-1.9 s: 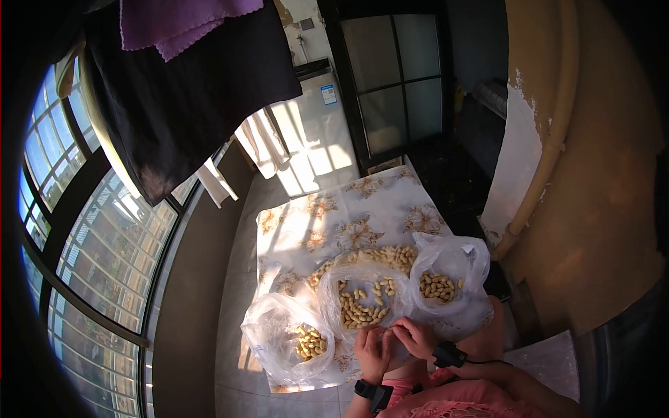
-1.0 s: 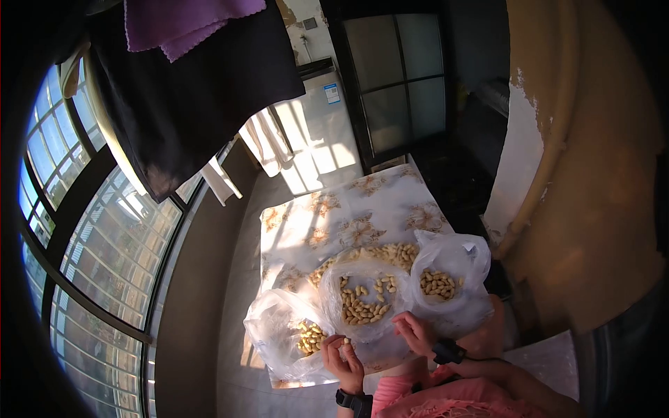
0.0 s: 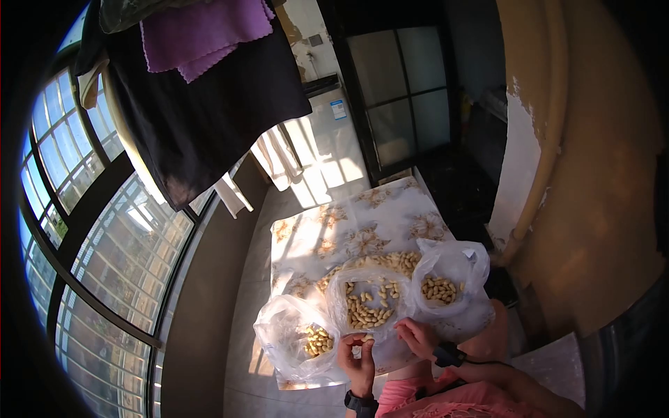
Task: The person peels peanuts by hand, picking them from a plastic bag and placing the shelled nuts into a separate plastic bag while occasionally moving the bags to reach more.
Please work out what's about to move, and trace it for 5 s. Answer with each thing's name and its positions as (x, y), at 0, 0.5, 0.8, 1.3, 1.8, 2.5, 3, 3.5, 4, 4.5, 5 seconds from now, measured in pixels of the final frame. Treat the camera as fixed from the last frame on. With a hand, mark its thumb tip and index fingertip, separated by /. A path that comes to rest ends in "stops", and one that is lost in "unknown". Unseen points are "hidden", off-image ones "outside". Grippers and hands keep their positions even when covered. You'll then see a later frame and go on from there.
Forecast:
left hand: (371, 339)/(361, 336) (344, 342)/(342, 338) (332, 344)/(325, 346) (309, 343)/(308, 344) (315, 344)/(313, 343) (315, 342)/(312, 341) (331, 339)/(320, 330) (389, 330)/(383, 321) (390, 317)/(388, 308) (380, 313)/(378, 300) (385, 318)/(368, 299)

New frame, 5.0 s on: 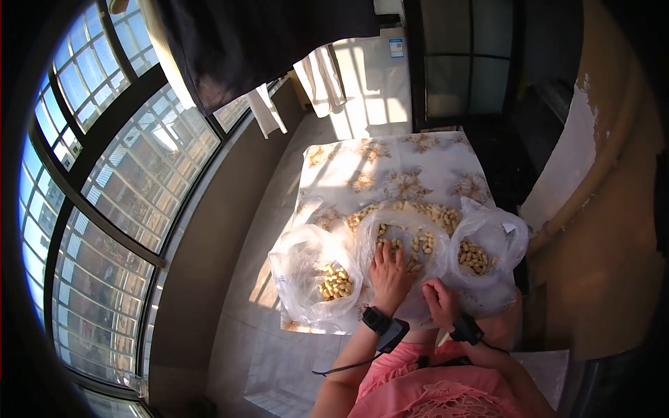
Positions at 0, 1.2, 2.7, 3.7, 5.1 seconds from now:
left hand: (412, 274)/(400, 248) (419, 261)/(414, 249) (416, 278)/(415, 271) (424, 288)/(420, 281) (418, 284)/(416, 281)

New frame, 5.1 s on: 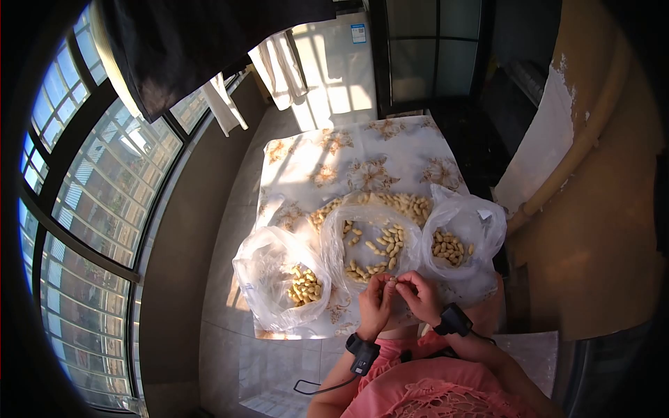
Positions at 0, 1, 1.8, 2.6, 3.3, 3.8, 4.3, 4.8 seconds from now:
peanut in shell: (393, 280) (396, 280) (397, 281) (397, 283) (397, 283) (367, 291) hidden hidden
left hand: (391, 282)/(389, 278) (393, 283)/(391, 277) (393, 282)/(389, 278) (395, 286)/(393, 279) (397, 286)/(395, 276) (367, 291)/(363, 285) (280, 301)/(273, 299) (281, 299)/(274, 295)

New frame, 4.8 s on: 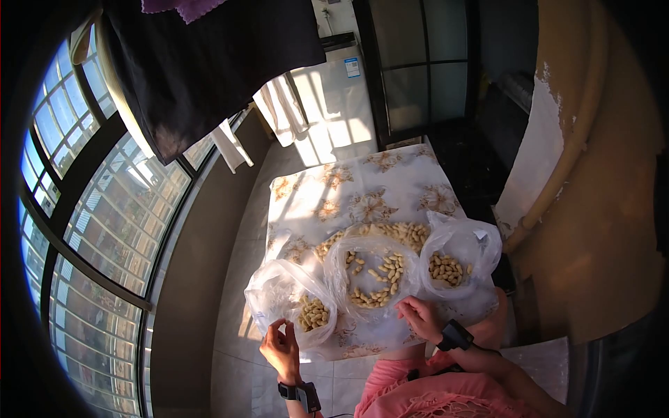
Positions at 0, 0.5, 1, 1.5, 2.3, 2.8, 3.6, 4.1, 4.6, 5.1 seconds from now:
peanut in shell: hidden hidden hidden hidden (402, 298) (400, 299) (400, 297) (430, 282) hidden hidden
left hand: (290, 324)/(284, 321) (340, 315)/(328, 307) (392, 284)/(389, 282) (399, 287)/(396, 288) (400, 301)/(399, 298) (398, 301)/(397, 299) (399, 301)/(394, 294) (389, 302)/(390, 296) (395, 299)/(389, 295) (395, 297)/(389, 287)
right hand: (402, 306)/(398, 309) (399, 310)/(397, 310) (397, 319)/(397, 316) (400, 313)/(397, 309) (402, 305)/(402, 302) (402, 306)/(398, 301) (402, 305)/(400, 297) (426, 289)/(422, 283) (434, 281)/(422, 281) (399, 311)/(394, 297)

